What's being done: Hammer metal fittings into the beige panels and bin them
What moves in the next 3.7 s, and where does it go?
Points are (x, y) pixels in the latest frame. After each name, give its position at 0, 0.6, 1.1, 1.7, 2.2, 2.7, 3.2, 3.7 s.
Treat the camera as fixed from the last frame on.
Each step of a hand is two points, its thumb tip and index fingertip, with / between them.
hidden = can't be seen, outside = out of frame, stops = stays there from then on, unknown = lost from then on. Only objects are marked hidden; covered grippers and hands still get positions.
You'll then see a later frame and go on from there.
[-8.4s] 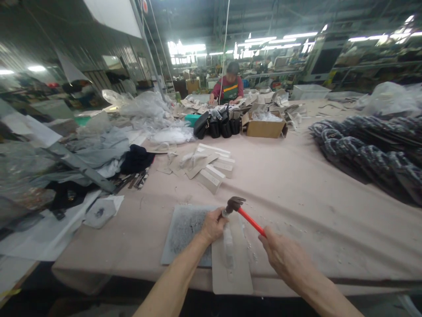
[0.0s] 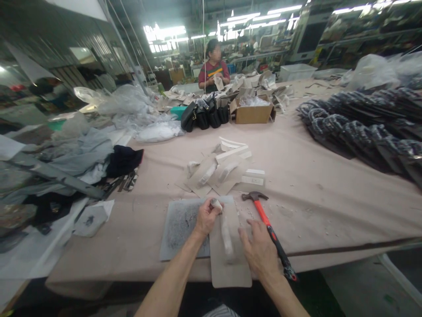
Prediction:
claw hammer with red and black handle: (268, 227) (265, 228) (254, 224) (262, 225) (272, 228) stops
white-wrapped metal punch: (216, 205) (220, 207) (222, 209) (221, 208) (219, 206) (202, 193) (219, 208) (222, 210)
left hand: (221, 207)/(219, 203) (223, 211)/(225, 207) (223, 213)/(225, 210) (223, 213)/(226, 210) (224, 210)/(223, 205) (210, 196)/(207, 192) (225, 213)/(225, 209) (226, 214)/(227, 211)
right hand: (243, 228)/(246, 222) (258, 228)/(261, 233) (256, 225)/(262, 234) (262, 231)/(266, 238) (230, 246)/(222, 243) (227, 229)/(230, 215) (222, 235)/(224, 231) (241, 227)/(241, 221)

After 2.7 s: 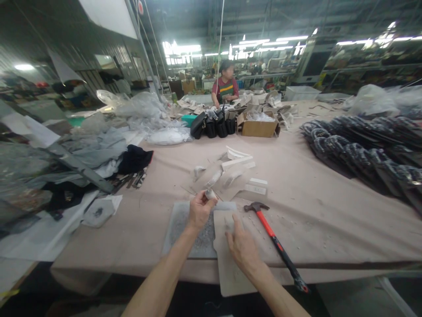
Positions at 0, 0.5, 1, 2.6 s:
claw hammer with red and black handle: (272, 237) (272, 237) (272, 237) (263, 235)
white-wrapped metal punch: (209, 195) (223, 211) (225, 213) (228, 217)
left hand: (217, 197)/(214, 194) (228, 216)/(228, 212) (229, 218)/(230, 215) (230, 223)/(234, 217)
right hand: (229, 231)/(233, 219) (224, 237)/(225, 235) (243, 231)/(242, 226) (259, 237)/(262, 248)

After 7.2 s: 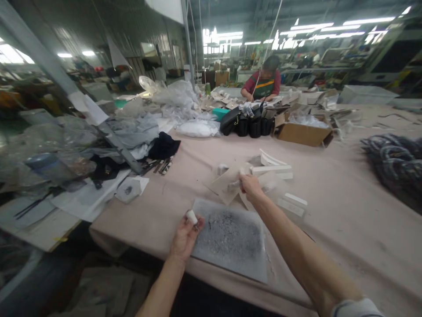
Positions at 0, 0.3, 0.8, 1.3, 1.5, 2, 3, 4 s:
claw hammer with red and black handle: hidden (312, 274) (312, 274) (314, 278) (312, 278) (320, 274) (295, 255) (315, 274)
white-wrapped metal punch: (193, 218) (204, 216) (243, 214) (243, 218) (244, 218) (247, 223) (247, 225) (237, 204)
beige panel with wrapped handle: (231, 183) (248, 244) (246, 260) (248, 262) (248, 263) (248, 265) (246, 266) (253, 273)
left hand: (193, 221)/(192, 216) (208, 217)/(207, 210) (251, 222)/(246, 209) (250, 223)/(247, 217) (251, 223)/(248, 218) (250, 228)/(253, 224) (249, 230)/(253, 227) (246, 210)/(242, 200)
right hand: (237, 173)/(236, 177) (252, 233)/(250, 221) (246, 250)/(245, 242) (307, 275)/(311, 272) (309, 278)/(309, 278) (305, 252)/(304, 264) (293, 257)/(294, 267) (252, 248)/(257, 234)

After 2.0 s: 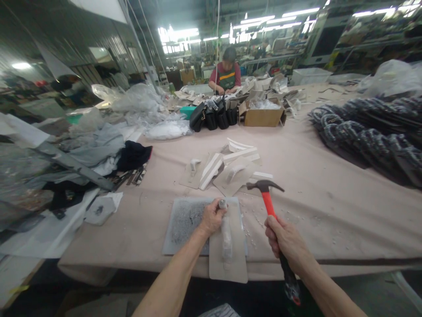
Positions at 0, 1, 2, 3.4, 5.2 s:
claw hammer with red and black handle: (274, 227) (263, 220) (279, 230) (279, 231) hidden
white-wrapped metal punch: (222, 205) (223, 207) (208, 190) (228, 210) hidden
left hand: (225, 209)/(228, 205) (225, 211)/(229, 207) (216, 193)/(212, 186) (229, 215)/(232, 210) unknown
right hand: (267, 214)/(268, 224) (263, 222)/(266, 230) (228, 225)/(233, 212) (275, 231)/(275, 232) unknown

